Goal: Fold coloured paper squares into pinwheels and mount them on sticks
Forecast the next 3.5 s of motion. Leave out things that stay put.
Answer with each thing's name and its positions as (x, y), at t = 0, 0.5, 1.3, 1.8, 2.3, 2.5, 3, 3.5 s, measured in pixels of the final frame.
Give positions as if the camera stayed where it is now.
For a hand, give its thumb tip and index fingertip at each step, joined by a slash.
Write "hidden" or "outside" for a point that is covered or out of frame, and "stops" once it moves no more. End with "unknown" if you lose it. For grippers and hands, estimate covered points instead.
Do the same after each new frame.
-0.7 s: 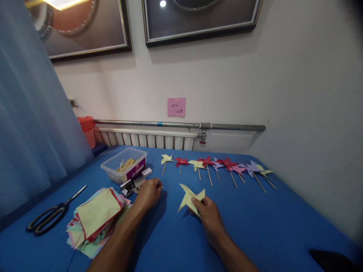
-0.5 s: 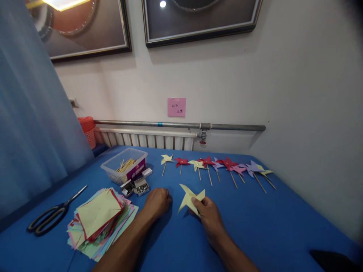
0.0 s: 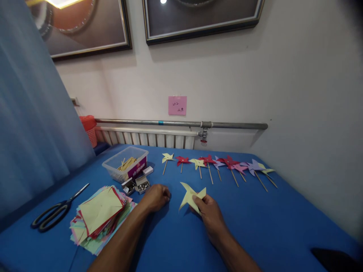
small metal thumbtack: hidden (177, 193) hidden hidden hidden hidden hidden (187, 197)
left hand: (166, 199)/(169, 199) (178, 193)/(178, 196) (185, 198)/(187, 202) (184, 199)/(186, 202) (183, 198)/(185, 201) (183, 197)/(184, 201) (183, 198)/(184, 200) (186, 197)/(182, 195)

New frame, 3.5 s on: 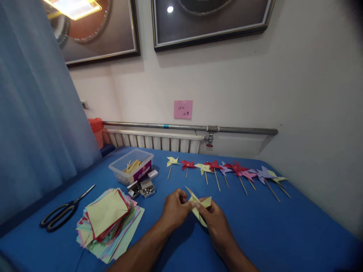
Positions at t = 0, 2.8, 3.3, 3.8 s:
yellow paper pinwheel: (197, 206) (196, 205) (195, 204) (211, 196)
left hand: (192, 203)/(188, 201) (142, 152)/(140, 154) unknown
right hand: (194, 200)/(197, 202) (196, 202)/(196, 203) (196, 203)/(197, 204) (209, 195)/(208, 193)

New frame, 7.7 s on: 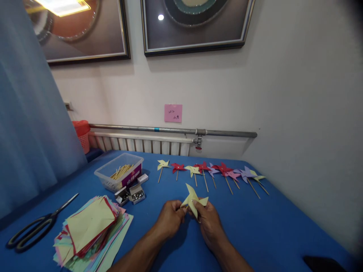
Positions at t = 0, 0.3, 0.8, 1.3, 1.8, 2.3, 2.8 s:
yellow paper pinwheel: (193, 200) (193, 200) (194, 200) (200, 197) (204, 196) (184, 180) (189, 164)
wooden stick: hidden hidden hidden (191, 207) (191, 208) (177, 194) (188, 172)
small metal thumbtack: hidden hidden hidden hidden hidden (184, 180) (189, 164)
left hand: (189, 208)/(186, 214) (187, 209)/(184, 216) (189, 209)/(185, 216) (185, 210)/(184, 214) (179, 214)/(181, 217) (171, 201)/(174, 204) (186, 178)/(186, 179)
right hand: (190, 199)/(192, 198) (191, 199)/(192, 198) (191, 199)/(192, 198) (197, 196)/(201, 196) (201, 194)/(205, 195) (199, 193)/(198, 200) (194, 196)/(193, 203)

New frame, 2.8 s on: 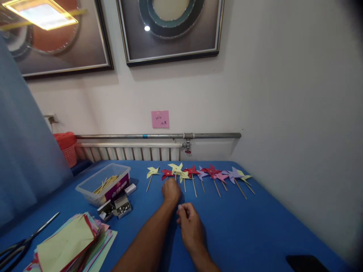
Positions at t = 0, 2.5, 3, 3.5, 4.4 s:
yellow paper square with diagonal cuts: (65, 242) (65, 242) (65, 242) (65, 242) (72, 237)
left hand: (173, 185)/(175, 185) (165, 225)/(164, 226) (165, 225)/(164, 226) (163, 227)/(163, 227) (71, 255)/(72, 245)

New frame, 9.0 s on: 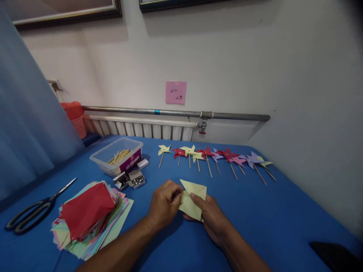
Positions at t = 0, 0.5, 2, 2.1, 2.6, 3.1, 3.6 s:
yellow paper square with diagonal cuts: (192, 199) (192, 200) (188, 199) (188, 199) (186, 201) (186, 202) (183, 200)
left hand: (179, 192)/(183, 196) (182, 198)/(187, 201) (187, 193)/(178, 199) (188, 194)/(181, 197) (189, 196)/(182, 196) (188, 196)/(184, 198) (185, 195)/(183, 196)
right hand: (188, 192)/(185, 192) (190, 187)/(185, 190) (185, 193)/(181, 195) (185, 193)/(181, 195) (183, 195)/(179, 193) stops

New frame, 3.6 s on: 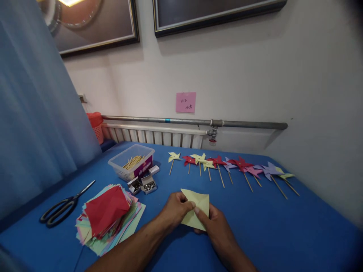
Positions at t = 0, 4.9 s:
yellow paper square with diagonal cuts: (194, 209) (196, 217)
left hand: (197, 204)/(195, 205) (200, 212)/(193, 215)

